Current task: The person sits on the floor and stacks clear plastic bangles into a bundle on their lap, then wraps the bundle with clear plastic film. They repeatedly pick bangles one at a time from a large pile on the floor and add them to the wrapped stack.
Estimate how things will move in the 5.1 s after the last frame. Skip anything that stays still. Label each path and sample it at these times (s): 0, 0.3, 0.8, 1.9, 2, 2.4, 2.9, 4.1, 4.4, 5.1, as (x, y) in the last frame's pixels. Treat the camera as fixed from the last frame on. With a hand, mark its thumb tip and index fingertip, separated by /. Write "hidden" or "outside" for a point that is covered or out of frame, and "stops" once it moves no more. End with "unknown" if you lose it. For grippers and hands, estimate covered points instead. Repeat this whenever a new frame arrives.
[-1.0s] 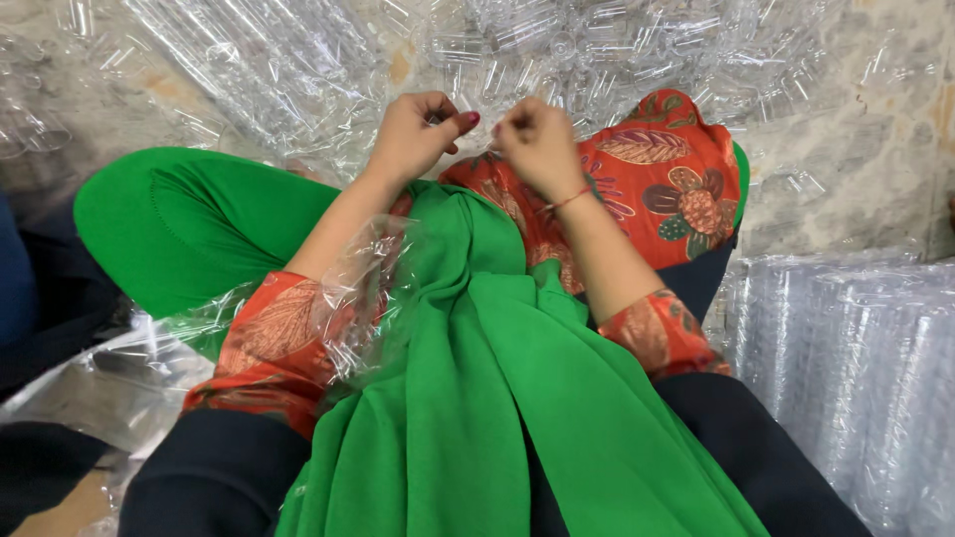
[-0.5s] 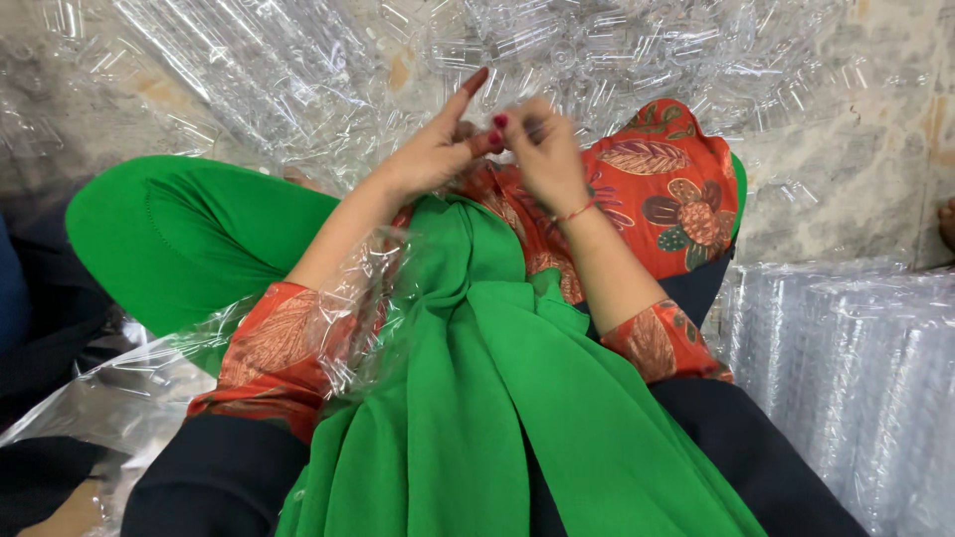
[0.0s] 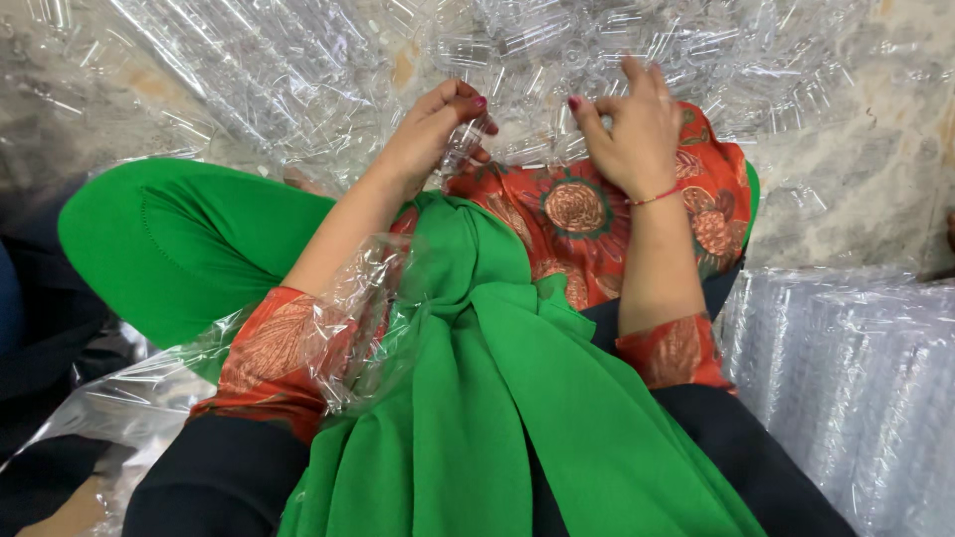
stack of clear plastic bangles: (460, 149) (464, 155) (465, 163) (482, 146) (478, 149) (482, 147) (473, 127) (467, 101) (474, 102) (483, 101)
left hand: (476, 107)/(483, 109) (491, 120)/(501, 107) (485, 110)/(509, 103) (493, 138)/(523, 90) (491, 138)/(519, 95) (499, 149)/(517, 87) (491, 119)/(485, 63) (482, 98)/(463, 37) (485, 108)/(471, 46) (492, 123)/(490, 63)
right hand: (567, 111)/(579, 109) (598, 106)/(621, 91) (621, 46)/(639, 39) (551, 125)/(552, 65) (569, 106)/(573, 55) (567, 112)/(560, 63) (539, 83)/(560, 38) (494, 117)/(499, 108) (491, 125)/(494, 120) (561, 62)/(561, 58)

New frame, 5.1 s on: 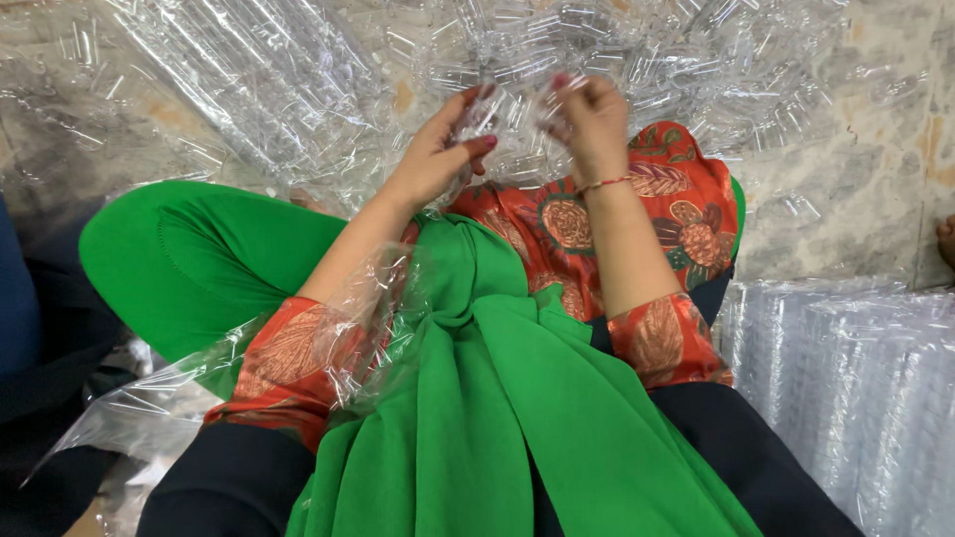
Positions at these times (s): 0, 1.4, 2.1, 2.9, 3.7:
stack of clear plastic bangles: (480, 127) (516, 113) (518, 120) (533, 124) (524, 97)
left hand: (490, 147)/(487, 92) (513, 174)/(490, 127) (511, 177)/(491, 130) (509, 181)/(496, 130) (508, 170)/(481, 119)
right hand: (555, 90)/(554, 87) (584, 60)/(584, 27) (637, 39)/(655, 13) (610, 90)/(610, 44) (622, 28)/(631, 6)

